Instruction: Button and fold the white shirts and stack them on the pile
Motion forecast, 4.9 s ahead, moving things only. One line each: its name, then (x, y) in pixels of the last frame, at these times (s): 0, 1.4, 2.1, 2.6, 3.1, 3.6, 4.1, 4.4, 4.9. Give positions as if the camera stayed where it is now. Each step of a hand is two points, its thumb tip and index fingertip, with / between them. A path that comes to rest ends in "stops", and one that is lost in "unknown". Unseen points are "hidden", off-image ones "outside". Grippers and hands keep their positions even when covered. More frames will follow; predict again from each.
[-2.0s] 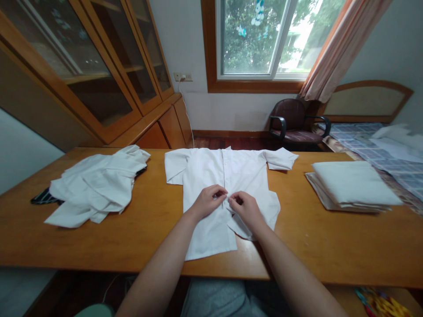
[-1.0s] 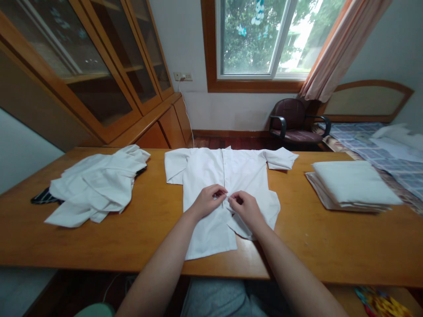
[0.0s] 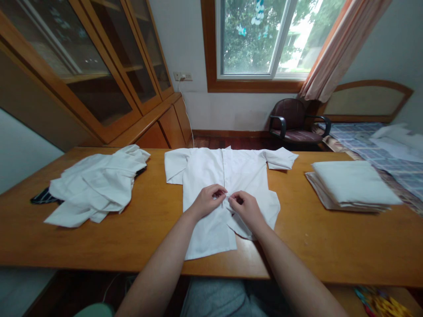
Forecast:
left hand: (225, 196)/(226, 195) (224, 196)/(226, 196) (227, 197)/(228, 198) (226, 196)/(227, 197) (225, 195)/(226, 196) (223, 194)/(224, 194) (222, 192)/(222, 192) (217, 189)/(219, 189) (215, 200)/(218, 200)
right hand: (231, 199)/(230, 201) (231, 199)/(230, 201) (231, 198)/(230, 200) (231, 197)/(230, 200) (230, 199)/(230, 201) (248, 195)/(244, 194) (277, 212)/(270, 209) (275, 209)/(269, 207) (301, 201)/(301, 203)

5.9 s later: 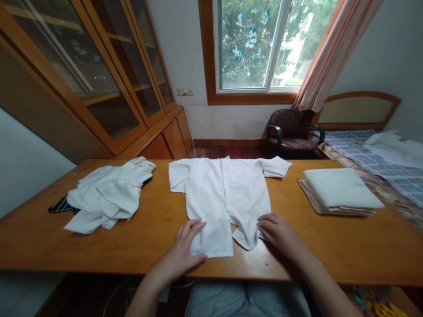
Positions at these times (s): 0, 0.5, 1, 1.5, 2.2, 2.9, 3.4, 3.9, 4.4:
left hand: (199, 253)/(205, 226) (189, 223)/(190, 219) (185, 216)/(185, 215) (163, 216)/(158, 228) (220, 237)/(225, 237) (211, 241)/(214, 245) (203, 250)/(207, 253) (193, 249)/(206, 241) (217, 239)/(217, 245)
right hand: (260, 229)/(256, 229) (281, 210)/(279, 213) (291, 211)/(290, 213) (299, 212)/(297, 213) (292, 209)/(290, 210) (292, 209)/(292, 210) (295, 208)/(295, 209) (280, 212)/(276, 208) (270, 225)/(264, 215)

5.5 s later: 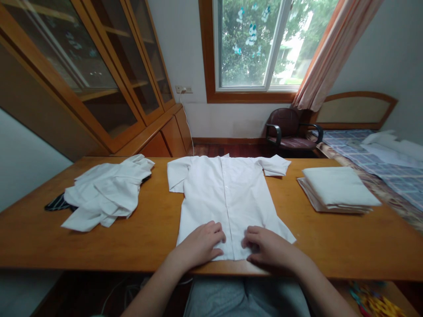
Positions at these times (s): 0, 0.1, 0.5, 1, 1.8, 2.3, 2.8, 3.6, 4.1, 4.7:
white short-sleeved button-up shirt: (226, 197) (226, 197) (226, 197) (226, 197) (226, 198) (227, 197) (227, 198) (228, 199) (225, 210) (223, 218)
left hand: (221, 251)/(223, 245) (221, 248)/(222, 246) (225, 241)/(224, 245) (224, 243)/(233, 235) (223, 242)/(231, 238) (222, 240)/(230, 239) (223, 241)/(230, 241) (210, 213)/(212, 200) unknown
right hand: (253, 259)/(246, 251) (253, 254)/(248, 254) (252, 248)/(250, 252) (248, 244)/(247, 248) (287, 228)/(285, 221) (293, 233)/(293, 231) (285, 218)/(284, 217) (250, 208)/(251, 195) (251, 222)/(251, 205) (244, 219)/(244, 208)

